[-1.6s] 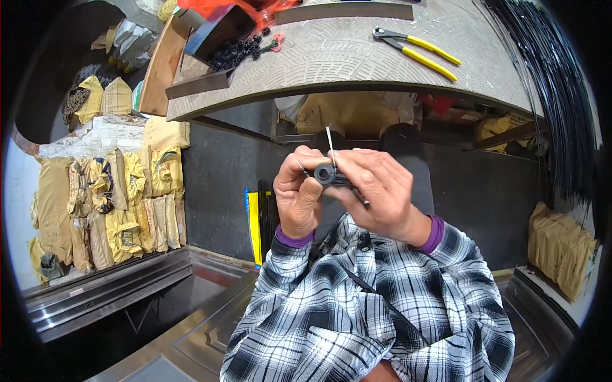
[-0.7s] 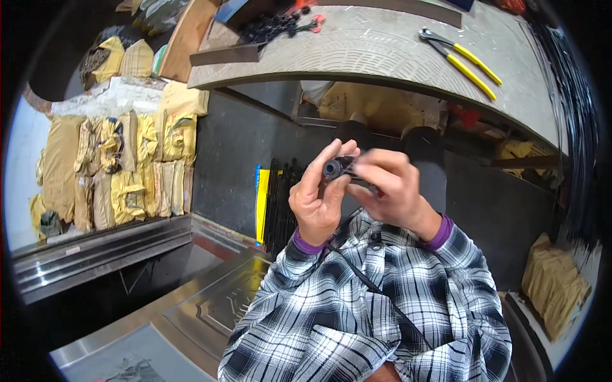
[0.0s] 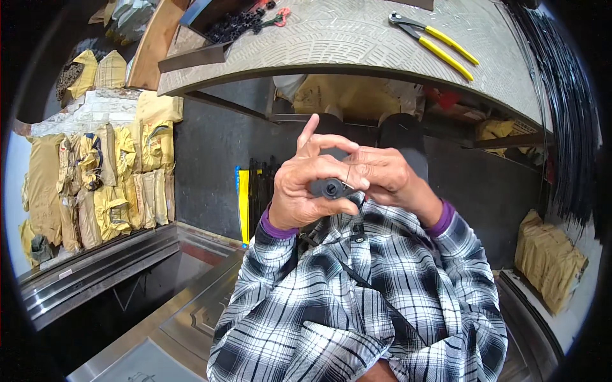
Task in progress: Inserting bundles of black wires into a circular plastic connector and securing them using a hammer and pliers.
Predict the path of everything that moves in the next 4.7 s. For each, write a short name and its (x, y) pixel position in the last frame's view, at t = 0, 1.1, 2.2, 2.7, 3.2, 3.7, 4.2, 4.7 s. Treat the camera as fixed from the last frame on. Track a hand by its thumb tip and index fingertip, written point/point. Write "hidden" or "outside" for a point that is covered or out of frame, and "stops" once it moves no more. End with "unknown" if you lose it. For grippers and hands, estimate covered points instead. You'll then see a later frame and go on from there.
yellow-handled pliers: (432, 41) (382, 161) (376, 151) (395, 208) (392, 198) (400, 190) (388, 169) (373, 158)
black wire bundle with round connector: (331, 188) (322, 168) (316, 162) (340, 203) (346, 200) (349, 192) (336, 176) (327, 155)
left hand: (359, 218)/(348, 181) (321, 187)/(335, 160) (316, 171)/(335, 145) (358, 242)/(372, 186) (363, 238)/(377, 183) (371, 228)/(377, 174) (360, 200)/(358, 150) (319, 166)/(341, 132)
right hand: (357, 184)/(342, 173) (421, 158)/(403, 130) (390, 135)/(380, 119) (426, 240)/(405, 203) (428, 228)/(411, 173) (431, 203)/(418, 184) (434, 176)/(411, 152) (373, 171)/(373, 165)

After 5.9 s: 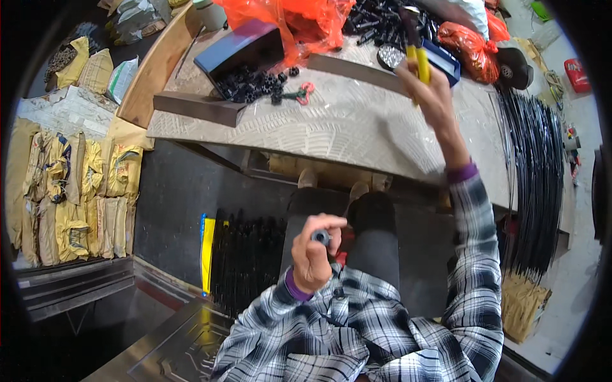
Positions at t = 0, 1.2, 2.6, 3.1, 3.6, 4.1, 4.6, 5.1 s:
yellow-handled pliers: (416, 53) (433, 266) (388, 265) (380, 265) (399, 281) (446, 124) (445, 137) (445, 137)
black wire bundle with round connector: (320, 238) (366, 296) (329, 280) (328, 280) (344, 290) (150, 316) hidden hidden
left hand: (316, 247)/(341, 222) (367, 317)/(378, 277) (326, 297)/(346, 262) (325, 297)/(349, 255) (342, 311)/(361, 271) outside/(83, 358) (243, 238)/(231, 223) (293, 228)/(289, 213)
right hand: (401, 74)/(403, 75) (374, 297)/(379, 287) (415, 265)/(402, 244) (403, 274)/(390, 264) (421, 297)/(405, 290) (449, 133)/(451, 123) (501, 172)/(519, 160) (514, 173)/(517, 170)

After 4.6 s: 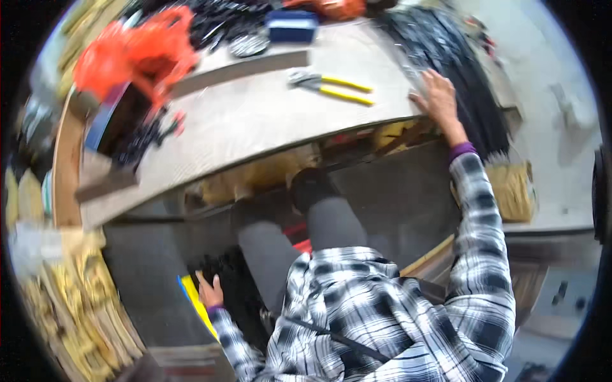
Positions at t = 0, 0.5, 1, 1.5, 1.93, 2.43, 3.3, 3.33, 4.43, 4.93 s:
bunch of black wire ribs: hidden hidden (437, 71) (486, 66) (494, 33) (403, 10) (324, 71) (324, 70) (302, 35) (335, 67)
left hand: (214, 278)/(196, 270) (246, 246)/(235, 235) (278, 244)/(269, 233) (285, 244)/(277, 233) (298, 247)/(291, 236) (314, 248)/(310, 235) (343, 46)/(354, 64) (339, 43)/(351, 59) (329, 15)/(345, 24) (330, 37)/(338, 26)
right hand: (414, 93)/(427, 72) (431, 87)/(432, 83) (448, 81)/(447, 80) (496, 67)/(498, 66) (492, 14)/(489, 23) (397, 13)/(398, 23) (362, 120)/(339, 122) (358, 125)/(335, 127) (412, 67)/(392, 68) (346, 95)/(346, 97)

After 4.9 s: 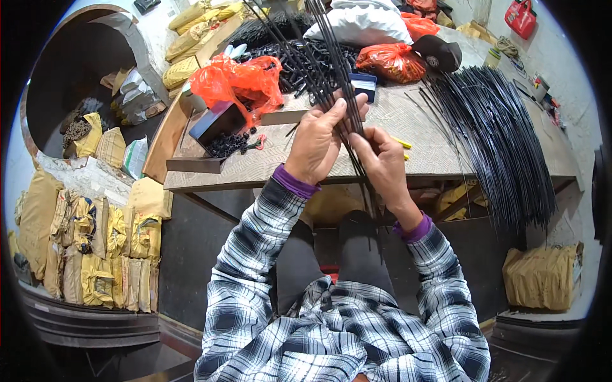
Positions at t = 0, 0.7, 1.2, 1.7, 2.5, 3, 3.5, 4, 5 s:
bunch of black wire ribs: (346, 119) (343, 125) (319, 124) (323, 129) (287, 160) (307, 161) (314, 170) (316, 152) (315, 159)
left hand: (338, 100)/(351, 91) (342, 99)/(346, 90) (326, 105)/(325, 92) (334, 113)/(336, 98) (296, 162)/(304, 150) (295, 101)/(303, 85) (320, 203)/(327, 158) (311, 172)/(327, 151) (308, 176)/(322, 149)
right hand: (354, 138)/(356, 141) (362, 141)/(359, 142) (460, 120)/(461, 121) (439, 153)/(435, 147) (319, 214)/(304, 215) (316, 206)/(310, 205) (315, 221)/(310, 215) (353, 88)/(351, 90) (330, 105)/(328, 102)

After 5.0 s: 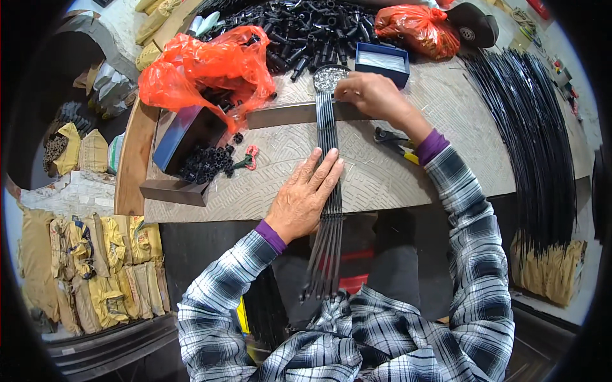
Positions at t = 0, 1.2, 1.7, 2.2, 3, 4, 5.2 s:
bunch of black wire ribs: (330, 177) (327, 181) (329, 185) (332, 186) (331, 186) (331, 193) (333, 197)
left hand: (322, 197)/(341, 163) (315, 190)/(339, 164) (322, 192)/(340, 163) (342, 209)/(342, 162) (349, 228)/(343, 168) (351, 236)/(342, 176) (352, 234)/(344, 176)
right hand: (347, 92)/(343, 88) (357, 92)/(347, 90) (353, 88)/(345, 87) (345, 90)/(338, 84) (383, 60)/(385, 57) (363, 78)/(358, 72) (361, 94)/(356, 92)

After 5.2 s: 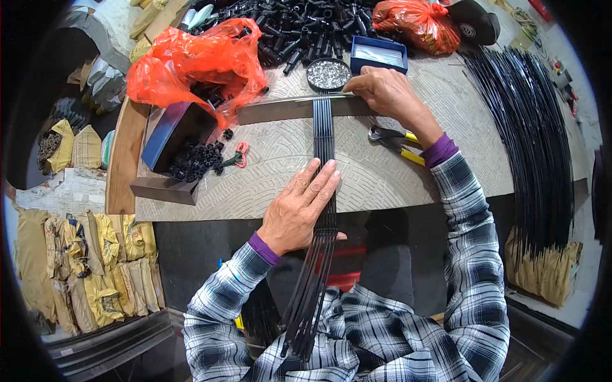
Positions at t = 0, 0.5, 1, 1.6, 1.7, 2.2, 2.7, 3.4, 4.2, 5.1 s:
bunch of black wire ribs: (326, 196) hidden hidden (327, 200) (327, 198) (330, 192) (332, 186) (323, 221) (335, 259) (335, 260)
right hand: (357, 89)/(352, 87) (351, 90)/(341, 88) (345, 87)/(337, 85) (347, 85)/(337, 85) (346, 87)/(338, 86) (345, 84)/(342, 77) (384, 55)/(383, 52) (452, 221)/(440, 211) (398, 230)/(390, 232) (425, 259)/(398, 286)

